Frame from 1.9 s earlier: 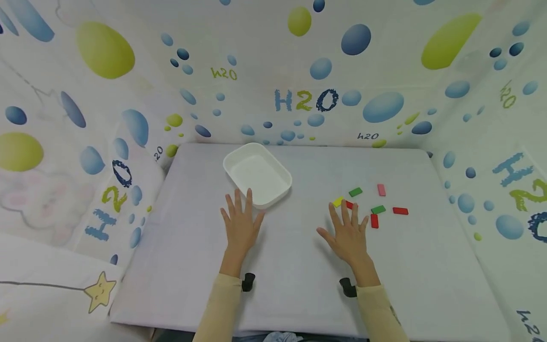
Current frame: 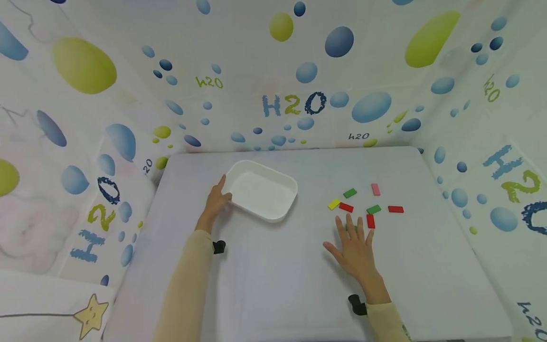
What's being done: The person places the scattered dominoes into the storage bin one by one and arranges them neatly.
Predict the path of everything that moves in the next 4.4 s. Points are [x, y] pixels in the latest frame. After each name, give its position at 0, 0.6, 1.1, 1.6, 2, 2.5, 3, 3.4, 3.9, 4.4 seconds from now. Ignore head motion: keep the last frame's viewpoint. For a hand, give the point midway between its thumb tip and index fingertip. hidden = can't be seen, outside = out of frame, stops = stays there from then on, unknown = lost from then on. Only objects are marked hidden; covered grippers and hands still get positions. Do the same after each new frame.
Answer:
white plastic storage bin: [261, 191] [266, 200] [273, 216] [282, 227] stops
green domino: [350, 228] [350, 228] [350, 228] [350, 228] [350, 228] [350, 228] [353, 227] [354, 228] [357, 226] [360, 218]
left hand: [220, 185] [226, 203] [231, 224] [239, 238] stops

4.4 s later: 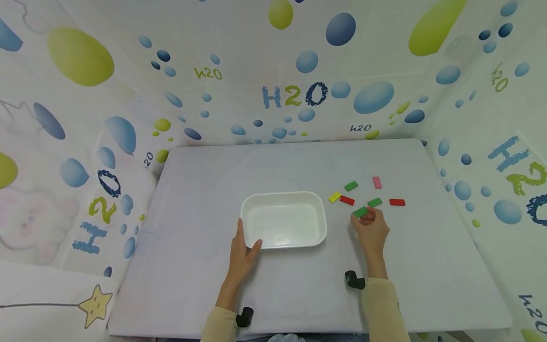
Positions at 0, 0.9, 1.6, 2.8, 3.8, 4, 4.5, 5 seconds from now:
green domino: [361, 212] [329, 198] [264, 205] [257, 217] stops
right hand: [353, 212] [322, 200] [258, 207] [249, 219] [256, 209] [262, 203] [315, 183] [354, 191]

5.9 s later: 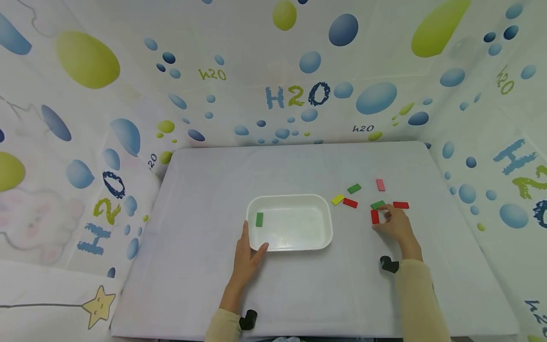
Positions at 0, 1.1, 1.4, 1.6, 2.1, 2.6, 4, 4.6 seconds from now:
red domino: [375, 217] [375, 217] [378, 216] [379, 215] [375, 210] [358, 197] [268, 215] [266, 218]
right hand: [369, 217] [368, 217] [370, 216] [371, 216] [369, 211] [351, 196] [262, 216] [260, 218]

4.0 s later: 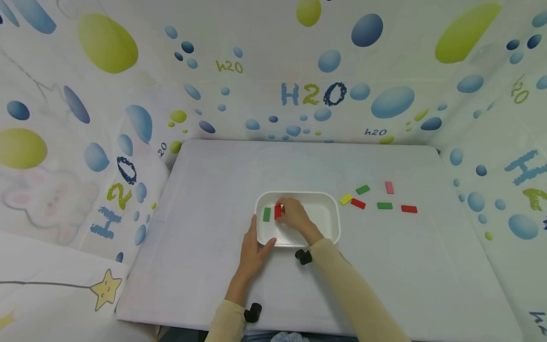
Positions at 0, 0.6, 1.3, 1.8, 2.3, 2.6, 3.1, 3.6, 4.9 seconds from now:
right hand: [271, 213] [267, 214] [266, 214] [265, 214] [268, 213] [270, 210] [286, 200] [350, 181] [380, 205]

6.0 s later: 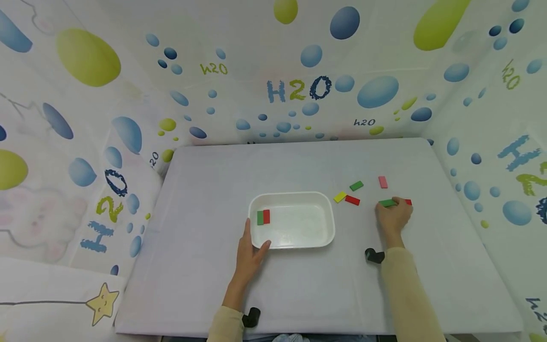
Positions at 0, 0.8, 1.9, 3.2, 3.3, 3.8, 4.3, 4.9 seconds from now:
green domino: [387, 203] [382, 196] [350, 186] [285, 204] [283, 205] [277, 213] stops
right hand: [381, 201] [374, 195] [341, 184] [276, 205] [274, 206] [268, 213] stops

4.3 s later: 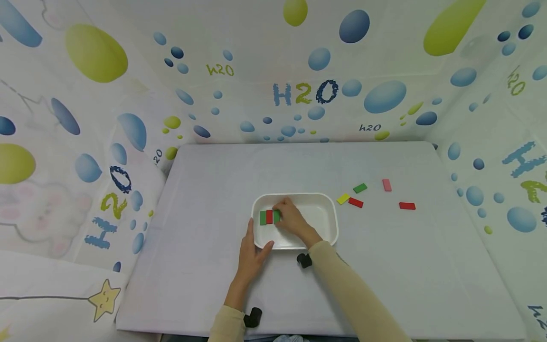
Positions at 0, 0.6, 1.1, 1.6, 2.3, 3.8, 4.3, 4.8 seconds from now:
right hand: [268, 216] [267, 216] [267, 215] [268, 214] [292, 198] [406, 193] [404, 205] [404, 205]

